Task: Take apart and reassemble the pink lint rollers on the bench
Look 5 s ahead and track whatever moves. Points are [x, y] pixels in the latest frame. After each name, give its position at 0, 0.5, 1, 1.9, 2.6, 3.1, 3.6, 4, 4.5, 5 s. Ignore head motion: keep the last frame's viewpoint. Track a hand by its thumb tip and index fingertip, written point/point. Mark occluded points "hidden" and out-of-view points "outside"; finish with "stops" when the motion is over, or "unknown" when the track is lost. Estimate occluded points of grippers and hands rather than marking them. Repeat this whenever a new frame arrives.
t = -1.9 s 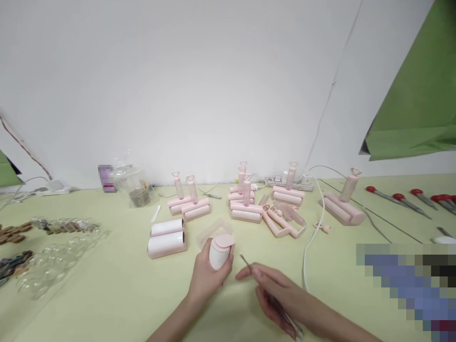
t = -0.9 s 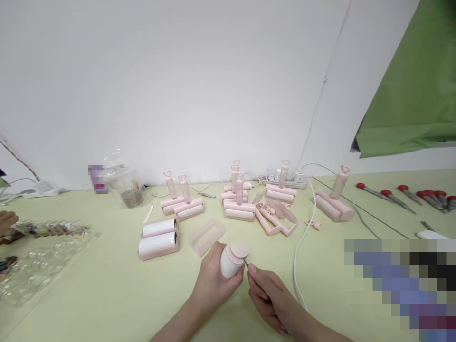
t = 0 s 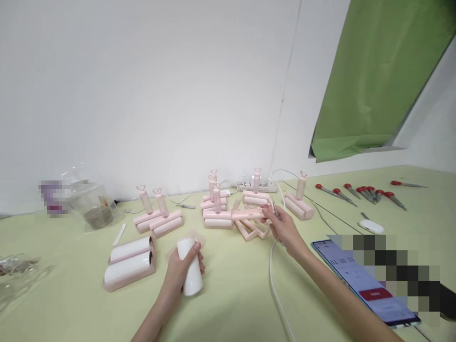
slim metal prying tool: hidden hidden [201, 243] [202, 223] [238, 194] hidden hidden hidden [232, 254] hidden
white lint roll: [190, 266] [189, 252] [172, 250] [179, 242] [186, 231] [188, 251] [131, 282] [122, 285] stops
translucent roller cover: [182, 246] [182, 246] [182, 246] [182, 246] [182, 246] [192, 256] [136, 293] [121, 298] stops
white lint roll: [218, 223] [218, 223] [218, 223] [218, 223] [218, 223] [218, 223] [218, 223] [218, 229] [187, 309] [189, 271]
pink roller frame: [218, 216] [218, 216] [218, 216] [218, 216] [218, 216] [218, 216] [218, 216] [218, 220] [190, 297] [175, 281]
translucent roller cover: [218, 226] [218, 226] [218, 226] [218, 226] [218, 226] [218, 226] [218, 229] [218, 231] [187, 318] [194, 263]
translucent pink roller handle: [217, 201] [217, 201] [217, 201] [217, 201] [217, 201] [217, 201] [217, 201] [216, 207] [197, 263] [219, 282]
pink handle cap with loop: [216, 187] [216, 187] [216, 187] [216, 187] [216, 187] [216, 187] [216, 193] [215, 199] [202, 248] [239, 282]
left hand: [201, 241]/[196, 246] [196, 251]/[191, 243] [182, 248]/[176, 240] [188, 243]/[181, 229] [193, 230]/[184, 219] [190, 256]/[185, 240] [130, 293]/[143, 266] [183, 257]/[181, 227] [208, 258]/[199, 269] [218, 281]/[217, 285]
right hand: [263, 208]/[259, 210] [252, 217]/[249, 214] [199, 243]/[192, 244] [206, 220]/[208, 222] [246, 184]/[238, 197] unknown

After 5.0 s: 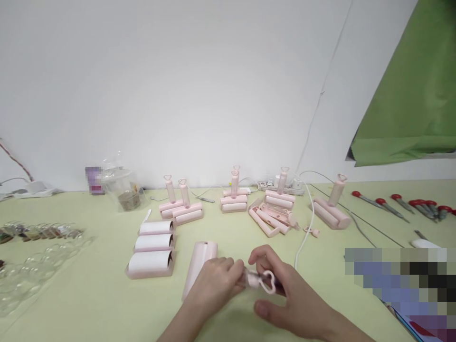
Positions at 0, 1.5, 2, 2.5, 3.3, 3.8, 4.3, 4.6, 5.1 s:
slim metal prying tool: hidden [234, 266] [267, 258] [272, 258] [271, 261] [290, 323] [293, 234] [276, 246] [239, 270]
white lint roll: [208, 261] [220, 271] [248, 259] [253, 261] [225, 277] [232, 299] [223, 303] [223, 287] [219, 274]
pink roller frame: [195, 268] [224, 262] [251, 247] [256, 250] [237, 270] [249, 301] [239, 307] [236, 285] [230, 271]
translucent roller cover: [213, 255] [192, 298] [208, 305] [205, 261] [197, 260] stops
translucent pink roller handle: [239, 277] [220, 240] [259, 228] [257, 229] [255, 260] [267, 301] [286, 227] [268, 217] hidden
pink handle cap with loop: [262, 281] [235, 226] stops
left hand: [238, 276]/[238, 280] [207, 245]/[206, 230] [211, 271]/[212, 250] [216, 239]/[212, 218] [233, 252]/[228, 252] [249, 273]/[242, 268] [240, 278]/[247, 283] [228, 257]/[236, 262] [231, 261]/[227, 256]
right hand: [252, 297]/[253, 272] [228, 272]/[225, 255] [264, 257]/[257, 246] [269, 258]/[258, 248] [258, 277]/[263, 261] [284, 309]/[275, 311] [285, 243]/[282, 240] [267, 226]/[268, 221] [246, 278]/[244, 295]

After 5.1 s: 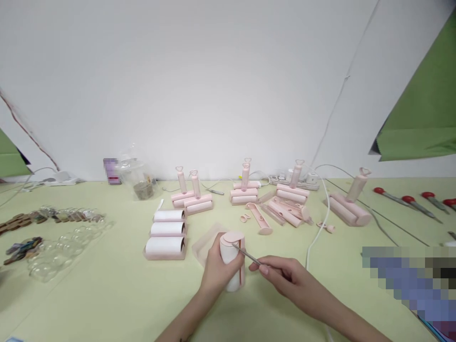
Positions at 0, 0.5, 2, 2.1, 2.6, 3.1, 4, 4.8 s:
slim metal prying tool: [251, 258] [266, 268] [300, 234] [304, 232] [292, 220] [237, 244] [238, 210] hidden
white lint roll: [230, 261] [236, 255] [269, 276] [273, 274] [228, 254] [208, 244] [204, 237] [226, 221]
pink roller frame: [242, 258] [245, 249] [287, 278] [292, 275] [278, 248] stops
left hand: [242, 250]/[238, 245] [245, 252]/[241, 248] [285, 254]/[267, 253] [285, 247]/[265, 246] [239, 234]/[227, 231] [221, 238]/[214, 227] [209, 240]/[205, 234] [241, 230]/[238, 208]
right hand: [258, 265]/[255, 281] [265, 269]/[259, 279] [277, 242]/[295, 248] [283, 237]/[300, 243] [290, 219]/[294, 223] [245, 246]/[246, 262] [242, 212]/[236, 219] [231, 217]/[232, 231]

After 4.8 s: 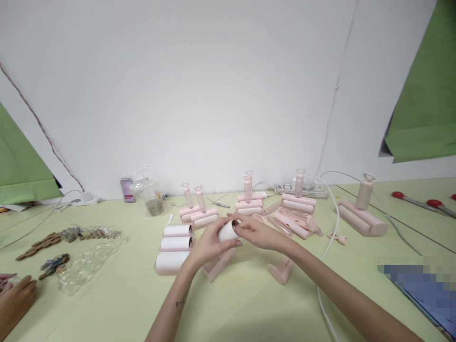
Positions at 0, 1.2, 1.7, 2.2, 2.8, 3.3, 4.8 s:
slim metal prying tool: hidden [333, 254] hidden hidden hidden hidden [291, 218]
white lint roll: [227, 233] [222, 242] [222, 242] [207, 232] stops
translucent roller cover: [219, 262] [225, 256] [225, 249] [208, 239] stops
white lint roll: [249, 211] [249, 211] [249, 211] [249, 211] [244, 211] [227, 270] hidden
pink roller frame: [249, 204] [249, 204] [249, 204] [249, 204] [244, 204] [234, 265] hidden
translucent roller cover: hidden [249, 214] [249, 214] [249, 214] [244, 215] [228, 287] hidden
translucent pink roller handle: [248, 190] [248, 190] [248, 190] [248, 190] [247, 191] [240, 245] [250, 284]
pink handle cap with loop: hidden [247, 177] [247, 177] [247, 177] [247, 179] [251, 228] [288, 239]
left hand: [242, 241]/[238, 220] [220, 250]/[221, 240] [217, 248]/[224, 236] [233, 259]/[241, 247] [243, 270]/[251, 264] [239, 264]/[231, 228] [244, 295]/[236, 295]
right hand: [231, 229]/[234, 242] [380, 170]/[369, 218] unknown

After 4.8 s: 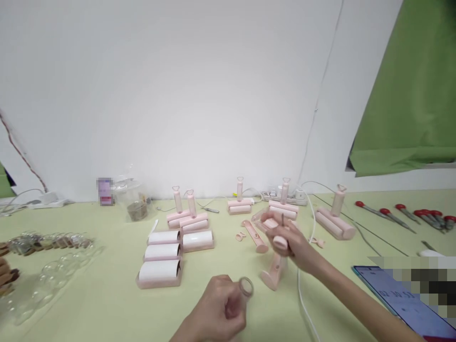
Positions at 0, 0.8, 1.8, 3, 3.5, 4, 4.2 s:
slim metal prying tool: [283, 223] [264, 225] hidden hidden [313, 261] [278, 254] [265, 251]
white lint roll: hidden [233, 266] [240, 272] [233, 297] [228, 321] [217, 283] [205, 257]
pink roller frame: hidden [233, 253] [238, 259] [247, 293] [250, 323] [229, 278] [215, 250]
translucent roller cover: hidden [234, 272] [240, 276] [242, 259] stops
translucent pink roller handle: [243, 292] [231, 232] [238, 241] [277, 282] [289, 274] [261, 221] hidden
pink handle cap with loop: [279, 243] [269, 223] hidden [195, 262] stops
left hand: [237, 305]/[230, 305] [227, 280]/[222, 250] [229, 278]/[229, 257] [248, 281]/[244, 278] [253, 335]/[254, 301] [226, 265]/[219, 254] [215, 257]/[209, 247]
right hand: [266, 228]/[261, 225] [258, 226]/[264, 223] [264, 217]/[281, 231] [257, 277]/[256, 283] [286, 246]/[282, 264] [259, 220]/[263, 216] [250, 229]/[242, 227]

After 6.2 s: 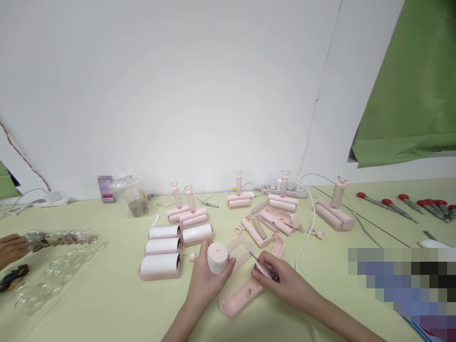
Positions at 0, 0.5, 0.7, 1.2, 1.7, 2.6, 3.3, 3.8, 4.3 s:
slim metal prying tool: [265, 268] [254, 268] [254, 269] [272, 235] [247, 220] [292, 201] [258, 257] [240, 286] [247, 216]
white lint roll: [217, 258] [223, 257] [225, 258] [224, 247] [237, 231] [243, 241] [198, 255] [208, 245] [207, 250]
pink roller frame: [243, 295] [241, 293] [241, 293] [241, 293] [241, 293] [241, 293] [241, 293] [237, 298] [238, 214]
translucent roller cover: [239, 251] [239, 251] [239, 251] [239, 251] [239, 251] [250, 255] [213, 267] [213, 261] [209, 263]
left hand: [232, 257]/[220, 254] [229, 259]/[223, 245] [231, 261]/[225, 246] [229, 248]/[223, 232] [251, 241]/[242, 222] [255, 251]/[244, 230] [208, 266]/[202, 235] [214, 249]/[216, 234] [216, 259]/[216, 239]
right hand: [252, 270]/[263, 278] [256, 269]/[255, 282] [255, 269]/[255, 287] [269, 234]/[266, 242] [239, 226]/[244, 236] [289, 192]/[281, 203] [199, 253]/[201, 250] [250, 300]/[240, 280] [236, 220]/[240, 224]

